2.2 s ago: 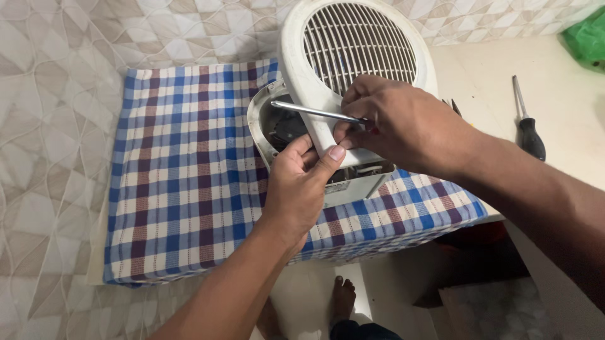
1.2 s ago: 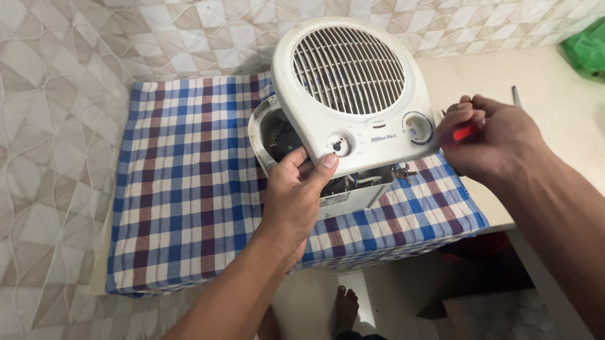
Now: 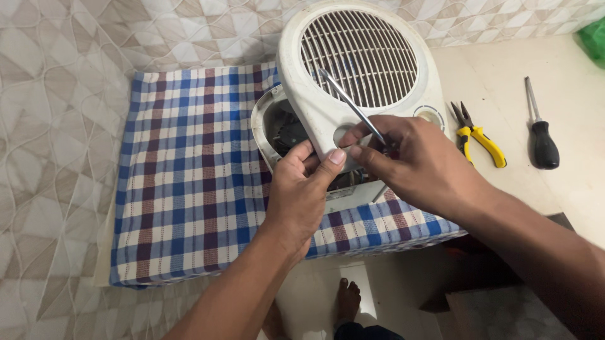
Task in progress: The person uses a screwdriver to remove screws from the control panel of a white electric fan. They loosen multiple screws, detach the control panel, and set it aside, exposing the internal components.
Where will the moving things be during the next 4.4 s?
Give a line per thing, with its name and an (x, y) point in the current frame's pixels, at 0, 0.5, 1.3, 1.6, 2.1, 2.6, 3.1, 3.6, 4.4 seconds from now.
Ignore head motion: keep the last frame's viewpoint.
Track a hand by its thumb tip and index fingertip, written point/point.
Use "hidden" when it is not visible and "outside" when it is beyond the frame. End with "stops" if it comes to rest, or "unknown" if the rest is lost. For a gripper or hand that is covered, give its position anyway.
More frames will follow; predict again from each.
white fan front cover with grille: (361, 83) (363, 82) (365, 81) (368, 81) (357, 89) (350, 86) (346, 81) stops
red-handled screwdriver: (376, 134) (366, 127) (361, 131) (363, 127) (392, 108) (414, 110) (419, 60) (410, 66) (406, 69)
left hand: (343, 150)/(338, 141) (343, 154)/(342, 143) (344, 156)/(343, 142) (343, 159)/(340, 144) (338, 151)/(335, 142) (333, 149)/(332, 140) (335, 155)/(323, 140) (346, 154)/(329, 144) (351, 154)/(329, 150)
right hand: (346, 155)/(347, 144) (346, 151)/(350, 144) (347, 155)/(348, 142) (346, 159)/(350, 146) (395, 125)/(378, 95) (436, 128)/(430, 109) (458, 22)/outside (443, 5)/outside (437, 18)/outside

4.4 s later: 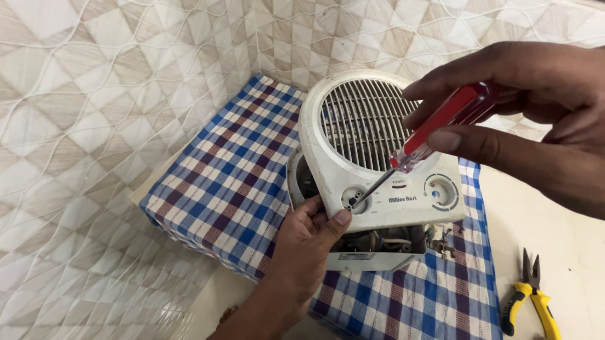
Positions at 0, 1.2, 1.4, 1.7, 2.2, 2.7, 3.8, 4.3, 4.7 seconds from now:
white fan front cover with grille: (378, 153) (378, 153) (377, 153) (376, 154) (378, 153) (377, 152) (356, 147) stops
red-handled screwdriver: (406, 159) (403, 166) (401, 167) (401, 166) (401, 169) (414, 172) (384, 210) (369, 204) (390, 216)
left hand: (350, 209)/(343, 201) (347, 210)/(345, 198) (346, 210)/(341, 199) (347, 209)/(345, 198) (350, 209)/(348, 199) (350, 210)/(347, 197) (332, 210)/(336, 194) stops
right hand: (443, 132)/(422, 93) (445, 140)/(427, 106) (443, 141)/(426, 109) (443, 141)/(428, 107) (443, 146)/(425, 111) (450, 150)/(477, 145) (423, 196)/(444, 179) (411, 216)/(425, 182) (423, 200)/(444, 194)

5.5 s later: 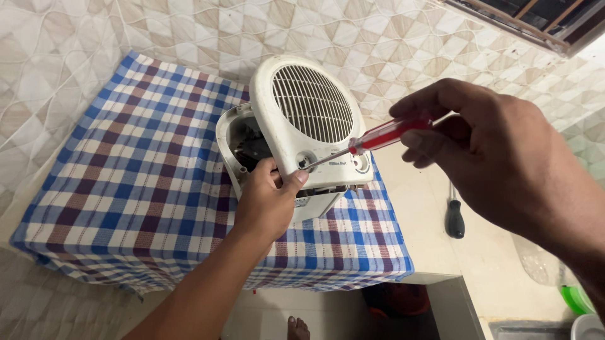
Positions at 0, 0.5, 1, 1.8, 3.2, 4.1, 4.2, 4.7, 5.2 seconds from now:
red-handled screwdriver: (361, 145) (363, 141) (361, 137) (357, 137) (354, 134) (355, 137) (349, 136) (358, 152) (359, 144)
right hand: (411, 129)/(407, 114) (403, 124)/(397, 112) (428, 111)/(424, 103) (413, 129)/(419, 107) (402, 123)/(404, 107) (401, 126)/(397, 100) (395, 134)/(389, 96) (400, 143)/(431, 149) (407, 155)/(422, 133)

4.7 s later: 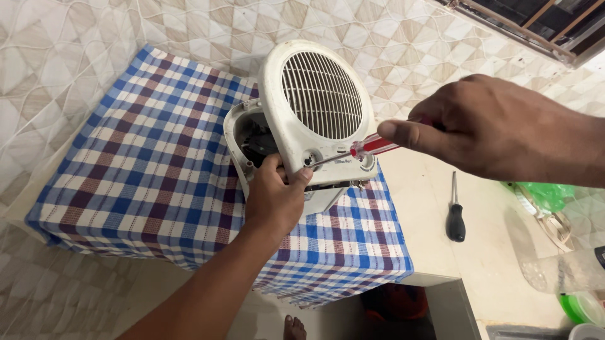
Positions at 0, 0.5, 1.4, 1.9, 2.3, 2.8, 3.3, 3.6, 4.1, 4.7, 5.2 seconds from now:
white fan front cover with grille: (320, 115) (312, 114) (314, 111) (315, 110) (316, 108) (315, 107) (329, 104) (323, 104) (320, 103) (319, 104) (325, 103)
red-handled screwdriver: (362, 150) (363, 142) (365, 152) (370, 161) (375, 159) (373, 167) (386, 179) (380, 176) (382, 176) (377, 174) (387, 183)
left hand: (310, 169)/(291, 160) (308, 166)/(291, 159) (309, 167)/(290, 158) (312, 170)/(293, 161) (312, 172)/(295, 161) (316, 171)/(297, 161) (323, 178)/(302, 161) (322, 174)/(303, 164) (322, 178)/(302, 162) stops
right hand: (403, 143)/(432, 150) (409, 155)/(425, 134) (392, 161)/(393, 158) (382, 184)/(357, 154) (400, 134)/(383, 145) (395, 189)/(379, 162) (413, 179)/(401, 175) (402, 199)/(383, 169) (402, 160)/(406, 191) (393, 195)/(382, 167) (404, 199)/(385, 193)

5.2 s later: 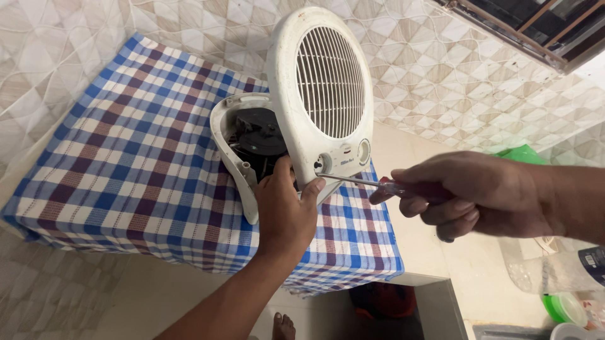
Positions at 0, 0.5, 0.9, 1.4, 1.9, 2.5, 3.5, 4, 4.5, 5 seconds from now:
white fan front cover with grille: (325, 102) (324, 102) (330, 99) (336, 103) (325, 114) (335, 119) (333, 122) (324, 121) stops
red-handled screwdriver: (388, 186) (373, 182) (383, 189) (365, 190) (415, 183) (379, 179) stops
left hand: (324, 182)/(303, 164) (322, 182)/(303, 168) (325, 183)/(304, 167) (324, 183)/(304, 165) (314, 167)/(293, 154) (313, 178)/(288, 158) (306, 116)/(306, 132) (307, 120)/(305, 135) (305, 116)/(286, 129) (303, 115)/(288, 123)
right hand: (404, 203)/(385, 196) (383, 188)/(377, 187) (393, 174)/(396, 206) (378, 196)/(373, 203) (398, 178)/(395, 196) (366, 167)/(355, 176) (367, 170)/(361, 171) (364, 166)/(359, 163) stops

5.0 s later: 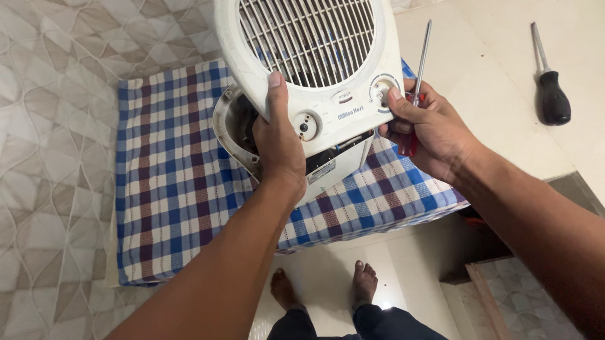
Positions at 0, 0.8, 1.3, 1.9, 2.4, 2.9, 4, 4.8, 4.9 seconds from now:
white fan front cover with grille: (312, 60) (304, 67) (300, 92) (298, 94) (297, 92) (298, 92) (293, 92) stops
red-handled screwdriver: (416, 97) (414, 96) (467, 135) (410, 114) (420, 91) (417, 91) (404, 83) (495, 63) (514, 54)
small dark screw: hidden hidden hidden hidden hidden hidden (384, 100) (446, 53) (461, 39)
left hand: (276, 77)/(282, 84) (286, 91)/(287, 92) (281, 112)/(269, 106) (267, 115)/(264, 115) (265, 113)/(259, 111) (266, 116)/(262, 115) (259, 116)/(257, 116) stops
right hand: (389, 89)/(388, 91) (387, 89)/(384, 98) (456, 124)/(442, 134) (395, 112)/(391, 105) (399, 94)/(396, 93) (399, 105)/(401, 99) (388, 100)/(392, 95) (456, 54)/(456, 43) (470, 46)/(473, 33)

